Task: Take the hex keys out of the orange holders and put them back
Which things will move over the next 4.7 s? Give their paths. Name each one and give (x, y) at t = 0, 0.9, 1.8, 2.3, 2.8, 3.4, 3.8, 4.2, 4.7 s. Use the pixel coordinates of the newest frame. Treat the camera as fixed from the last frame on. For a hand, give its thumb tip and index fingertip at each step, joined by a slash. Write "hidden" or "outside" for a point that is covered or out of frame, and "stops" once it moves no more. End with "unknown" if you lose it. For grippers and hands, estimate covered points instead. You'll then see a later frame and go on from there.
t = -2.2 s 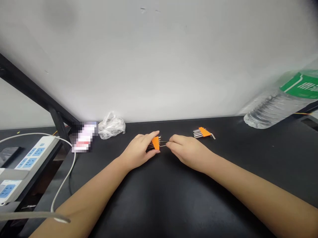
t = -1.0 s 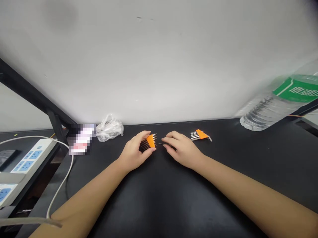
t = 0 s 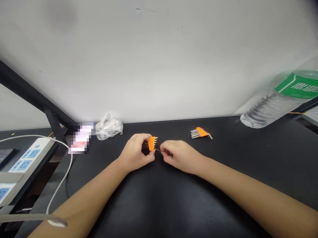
orange hex key holder: (151, 143) (153, 144) (155, 144) (155, 144) (156, 143) (146, 137) (144, 132) stops
orange hex key holder: (202, 132) (202, 132) (202, 132) (202, 132) (202, 132) (201, 132) (171, 146) (160, 151) (160, 152)
left hand: (151, 151)/(150, 139) (153, 151)/(152, 139) (157, 153)/(155, 139) (157, 153)/(155, 138) (157, 152)/(157, 138) (147, 142)/(149, 132) (156, 154)/(158, 143) (160, 157)/(161, 145) (162, 159)/(160, 148)
right hand: (167, 155)/(168, 157) (168, 154)/(169, 156) (165, 151)/(164, 152) (164, 150)/(162, 153) (166, 152)/(162, 154) (209, 139)/(198, 130) (183, 149)/(176, 132) (167, 163)/(163, 151) (165, 157)/(162, 149)

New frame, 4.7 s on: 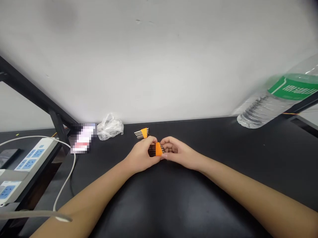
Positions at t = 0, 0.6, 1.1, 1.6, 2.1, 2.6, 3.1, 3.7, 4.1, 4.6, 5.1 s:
orange hex key holder: (158, 149) (164, 154) (162, 149) (154, 147) stops
bunch of silver hex keys: hidden hidden (166, 148) (171, 141) (175, 144) (177, 143) (175, 145) (173, 145) (173, 142) (169, 145) (171, 147)
largest silver hex key: hidden hidden hidden hidden hidden (180, 148) (177, 149) (173, 150) (172, 146) (168, 149) (170, 150)
smallest silver hex key: hidden hidden hidden hidden hidden (167, 134) (167, 134) (167, 134) (167, 134) (167, 134) (175, 137)
left hand: (161, 157)/(159, 147) (167, 160)/(159, 151) (163, 156)/(158, 149) (157, 154)/(152, 147) (157, 154)/(153, 147) stops
right hand: (164, 155)/(161, 148) (163, 142)/(168, 152) (164, 139)/(171, 148) (169, 130)/(177, 138) (174, 134)/(179, 137) (186, 143)/(186, 141) (182, 142)/(176, 137) (182, 147)/(175, 140) (180, 143)/(172, 135) (176, 148)/(171, 145) (180, 136)/(175, 137)

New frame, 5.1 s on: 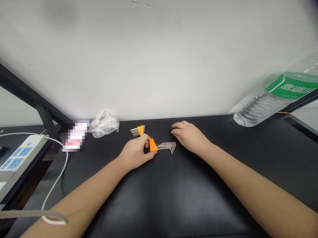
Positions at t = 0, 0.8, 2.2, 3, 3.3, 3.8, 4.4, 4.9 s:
orange hex key holder: (153, 145) (160, 160) (149, 145) (152, 147) stops
largest silver hex key: (166, 148) (166, 148) (166, 150) (159, 152) (154, 155) hidden hidden hidden
left hand: (154, 153)/(151, 144) (160, 168)/(162, 153) (150, 152)/(148, 141) (153, 156)/(150, 144) (154, 156)/(153, 145) (155, 155)/(155, 140) stops
right hand: (177, 134)/(173, 135) (180, 140)/(177, 143) (176, 149)/(175, 151) (165, 152)/(164, 152) (159, 156)/(159, 157) (169, 150)/(166, 149) (175, 145)/(171, 145) (178, 150)/(176, 152)

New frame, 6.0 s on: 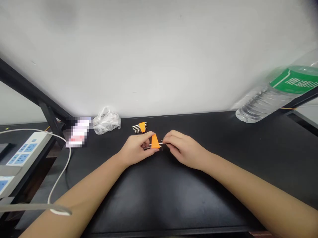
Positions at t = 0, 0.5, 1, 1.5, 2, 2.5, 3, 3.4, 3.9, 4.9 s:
medium silver hex key: hidden hidden hidden hidden hidden (168, 136) (171, 143) (173, 149) (165, 143) (162, 145)
left hand: (157, 151)/(157, 138) (158, 151)/(158, 140) (157, 150)/(157, 138) (157, 151)/(157, 139) (159, 152)/(158, 141) (158, 152)/(157, 142) (158, 152)/(158, 141) (158, 152)/(158, 140) (159, 153)/(159, 141) (163, 156)/(161, 143)
right hand: (171, 146)/(163, 147) (173, 143)/(168, 142) (176, 140)/(175, 141) (177, 143)/(177, 145) (171, 145)/(166, 148) (178, 137)/(172, 137) (180, 143)/(179, 145) (182, 150)/(183, 152) (175, 146)/(175, 148) (165, 148)/(167, 145)

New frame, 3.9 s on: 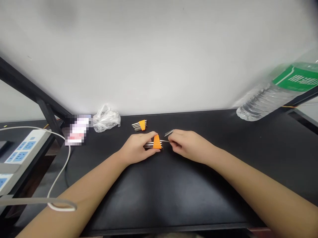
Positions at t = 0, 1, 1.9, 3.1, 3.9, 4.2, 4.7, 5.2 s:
small silver hex key: hidden hidden (169, 134) (173, 144) (165, 141) (162, 141) (162, 140) hidden
right hand: (176, 144)/(175, 146) (165, 146)/(168, 143) (178, 134)/(174, 135) (181, 145)/(181, 148) (173, 142)/(170, 145) (169, 142)/(164, 145) (164, 140)/(166, 142) (177, 134)/(174, 134)

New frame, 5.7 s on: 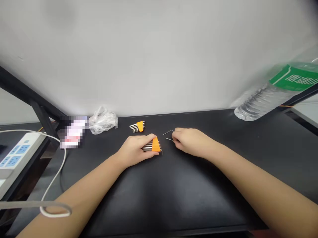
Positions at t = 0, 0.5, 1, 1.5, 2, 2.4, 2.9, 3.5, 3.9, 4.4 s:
thin silver hex key: (169, 139) (163, 142) (162, 141) (162, 143) (163, 143) (163, 145) (159, 143) hidden hidden hidden
smallest silver hex key: (168, 132) (168, 132) (168, 132) (168, 132) (168, 132) (168, 132) (168, 132) (167, 132) (171, 139) (163, 143)
right hand: (177, 140)/(178, 142) (173, 144)/(174, 147) (174, 146)/(173, 148) (177, 146)/(176, 150) (176, 147)/(176, 150) (172, 148)/(175, 150) (165, 145)/(159, 146) (175, 131)/(171, 129) (180, 142)/(180, 144) (175, 146)/(175, 149)

